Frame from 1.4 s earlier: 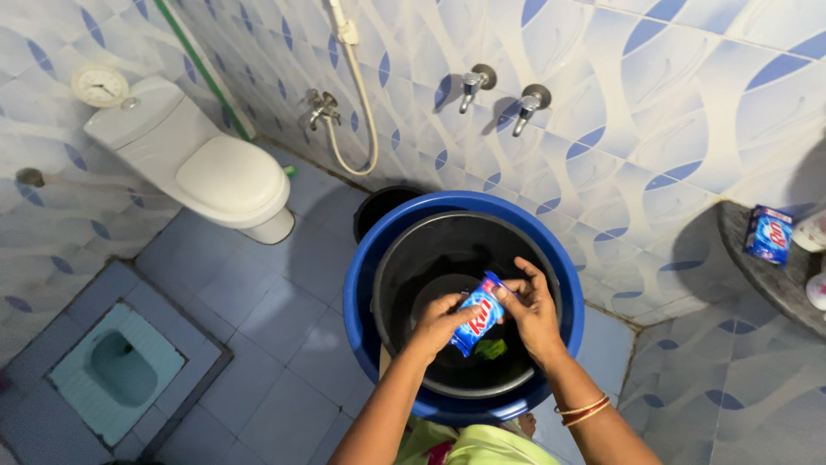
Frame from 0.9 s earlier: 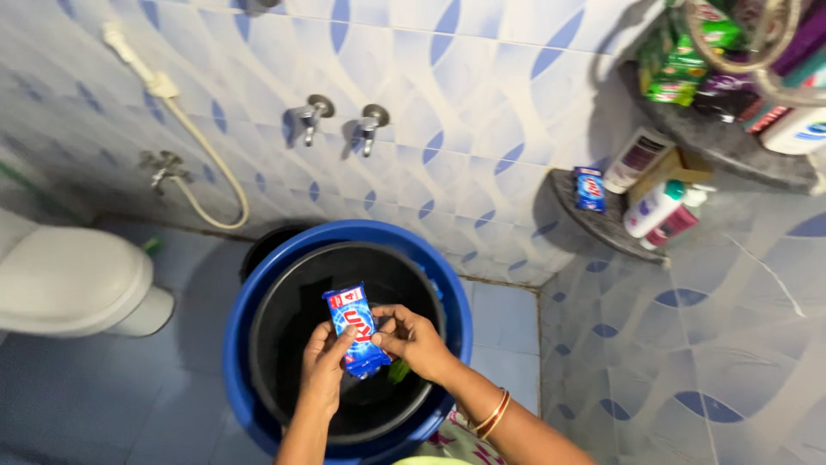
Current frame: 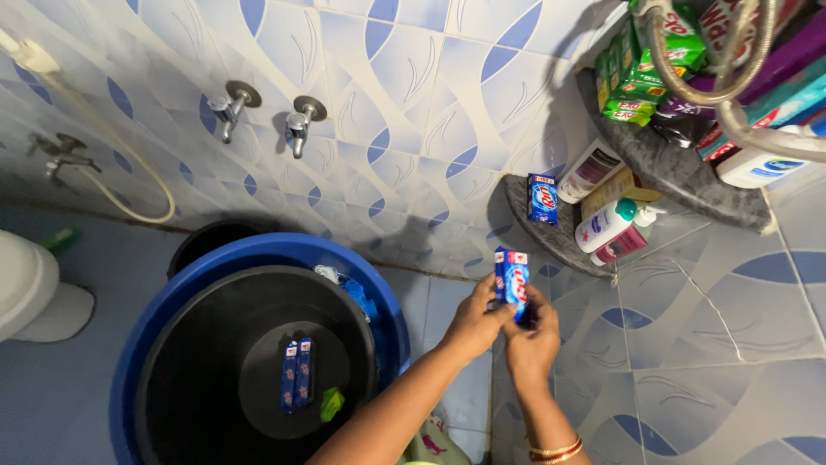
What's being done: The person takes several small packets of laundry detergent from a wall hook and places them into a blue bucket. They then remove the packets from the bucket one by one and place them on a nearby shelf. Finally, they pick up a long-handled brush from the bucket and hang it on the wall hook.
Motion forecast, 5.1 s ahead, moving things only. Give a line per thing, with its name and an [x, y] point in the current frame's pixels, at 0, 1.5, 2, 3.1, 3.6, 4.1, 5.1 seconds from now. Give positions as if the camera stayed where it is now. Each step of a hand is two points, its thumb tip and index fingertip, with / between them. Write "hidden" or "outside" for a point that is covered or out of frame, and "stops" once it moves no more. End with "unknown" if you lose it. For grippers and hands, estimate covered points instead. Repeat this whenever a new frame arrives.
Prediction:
blue Rin detergent packet: [514, 284] [559, 179] [560, 180] [576, 186] stops
blue Rin detergent packet: [289, 376] [289, 376] [289, 376] [289, 376] [289, 376] [304, 366] [327, 352]
left hand: [512, 309]/[497, 275] [567, 212]/[544, 189] [563, 213]/[546, 184] [443, 215]/[444, 202] [323, 324]/[321, 318] [343, 347]/[318, 321] [333, 335]/[323, 331]
right hand: [502, 314]/[528, 289] [546, 204]/[567, 189] [548, 203]/[567, 194] [493, 286]/[492, 287] [402, 411]/[389, 402] [365, 411]/[336, 380] [329, 330]/[329, 310]

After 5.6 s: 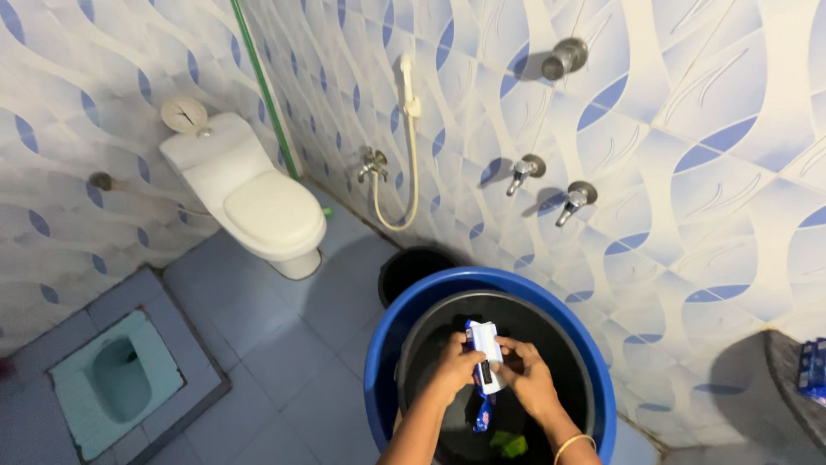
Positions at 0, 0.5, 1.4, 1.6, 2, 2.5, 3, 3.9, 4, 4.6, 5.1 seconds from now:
blue Rin detergent packet: [485, 357] [493, 361] [497, 389] [506, 387] [509, 384] [513, 368] [515, 358] [506, 361] [502, 368] [503, 383] [494, 380]
left hand: [484, 353]/[476, 340] [493, 355]/[485, 336] [499, 374]/[506, 351] [505, 373]/[503, 360] [503, 367]/[499, 366] [510, 365]/[489, 343] [478, 337]/[482, 333] [470, 343]/[469, 343] [468, 343]/[464, 343] [495, 371]/[497, 369] [494, 367]/[493, 351]
right hand: [494, 367]/[497, 342] [499, 378]/[515, 358] [523, 365]/[522, 363] [524, 366]/[524, 365] [506, 384]/[510, 371] [549, 356]/[550, 356] [558, 355]/[558, 356] [547, 361]/[549, 361] [544, 364]/[544, 360] [499, 377]/[503, 369] [516, 371]/[518, 369]

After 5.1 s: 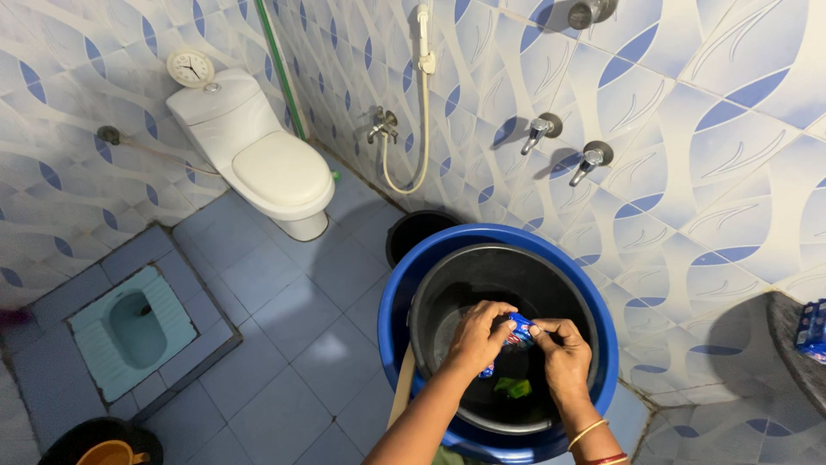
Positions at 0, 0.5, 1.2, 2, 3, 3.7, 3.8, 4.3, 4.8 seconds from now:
blue Rin detergent packet: [516, 331] [515, 333] [517, 335] [514, 300] [496, 310] [491, 303] [491, 303] [505, 299] [556, 299]
left hand: [512, 323]/[511, 309] [513, 323]/[514, 316] [522, 331]/[512, 302] [501, 311]/[495, 305] [486, 298]/[483, 293] [490, 304]/[480, 288] [490, 304]/[481, 288] [498, 307]/[491, 291] [525, 325]/[521, 297]
right hand: [532, 329]/[534, 328] [529, 331]/[531, 328] [536, 326]/[534, 323] [506, 336]/[509, 321] [523, 332]/[518, 338] [521, 328]/[519, 332] [521, 328]/[522, 335] [528, 322]/[530, 325] [525, 340]/[560, 302]

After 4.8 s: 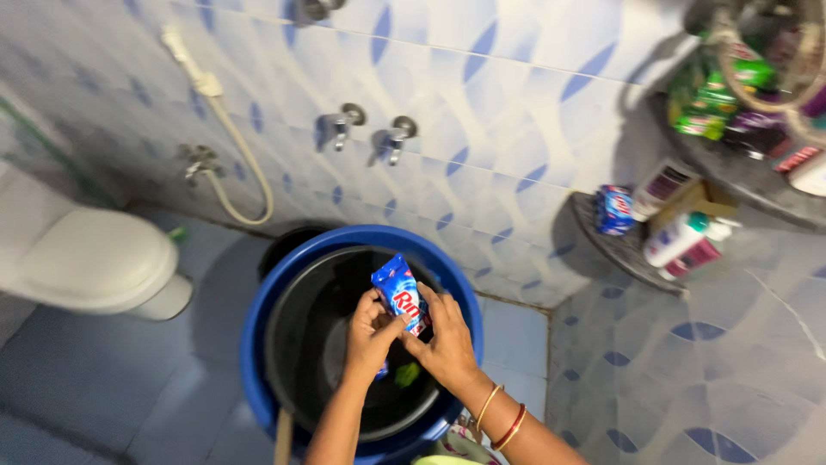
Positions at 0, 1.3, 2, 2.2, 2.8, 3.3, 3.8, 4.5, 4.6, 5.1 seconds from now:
blue Rin detergent packet: [401, 294] [550, 240] [615, 209] [612, 211] [615, 204] [629, 207] stops
blue Rin detergent packet: [382, 369] [382, 369] [382, 369] [382, 369] [382, 369] [382, 369] [393, 355] [370, 326] [351, 331] [380, 352]
left hand: [406, 316]/[395, 290] [532, 254]/[525, 243] [571, 299]/[560, 276] [553, 302]/[543, 282] [542, 298]/[538, 281] [375, 324]/[369, 311] [336, 344]/[335, 335] [333, 346]/[328, 331] [333, 346]/[321, 326] [382, 347]/[378, 329]
right hand: [405, 334]/[422, 285] [576, 254]/[590, 232] [603, 229]/[624, 222] [604, 224]/[625, 216] [601, 224]/[633, 208] [467, 265]/[466, 250] [386, 340]/[390, 334] [372, 330]/[361, 302] [369, 330]/[358, 288] [397, 356]/[393, 327]

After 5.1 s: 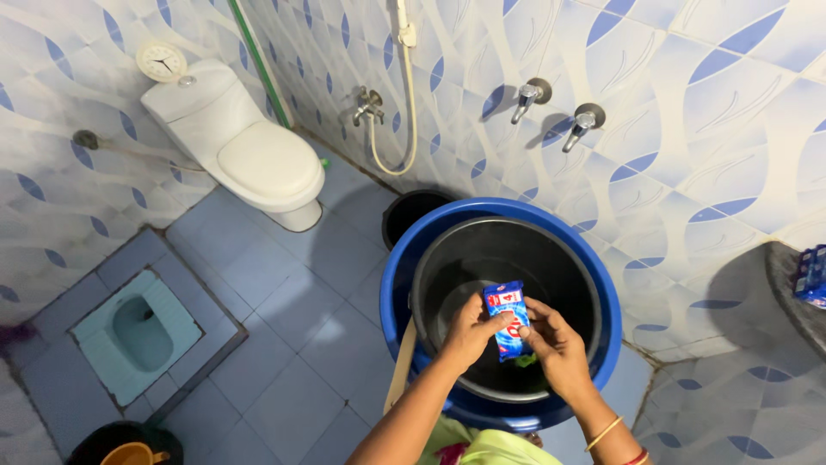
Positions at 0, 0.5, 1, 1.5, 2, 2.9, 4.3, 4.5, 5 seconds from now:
blue Rin detergent packet: [507, 319] [512, 314] [515, 324] [513, 336] [532, 303] [517, 304] [496, 324] [488, 317] [515, 348]
left hand: [510, 315]/[507, 299] [514, 329]/[513, 306] [515, 323]/[514, 310] [511, 317]/[512, 313] [498, 304]/[495, 293] [484, 298]/[481, 295] [480, 292]/[478, 300] [462, 284]/[468, 294] [507, 323]/[510, 317]
right hand: [522, 329]/[523, 301] [529, 323]/[531, 316] [532, 324]/[535, 324] [521, 326]/[520, 320] [573, 302]/[568, 303] [548, 309]/[556, 287] [506, 333]/[511, 299] [501, 342]/[507, 302] [527, 315]/[547, 288]

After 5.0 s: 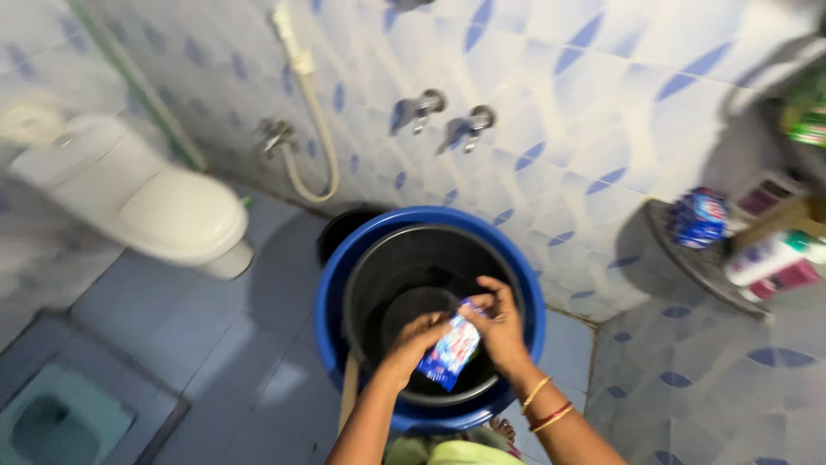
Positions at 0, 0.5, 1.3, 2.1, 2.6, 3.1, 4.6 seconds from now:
blue Rin detergent packet: [453, 347] [432, 320] [640, 267] [701, 206] [709, 200] hidden hidden
small green packet: [458, 349] [458, 349] [458, 349] [458, 349] [458, 349] [458, 349] [398, 310]
left hand: [446, 324]/[450, 317] [421, 320]/[414, 317] [577, 306]/[571, 281] [559, 298]/[558, 287] [566, 284]/[561, 283] [381, 319]/[378, 312] [390, 320]/[368, 291]
right hand: [463, 312]/[478, 282] [434, 342]/[452, 308] [615, 294]/[641, 284] [678, 227]/[708, 223] [626, 241]/[633, 236] [438, 294]/[445, 290] [418, 313]/[409, 297]

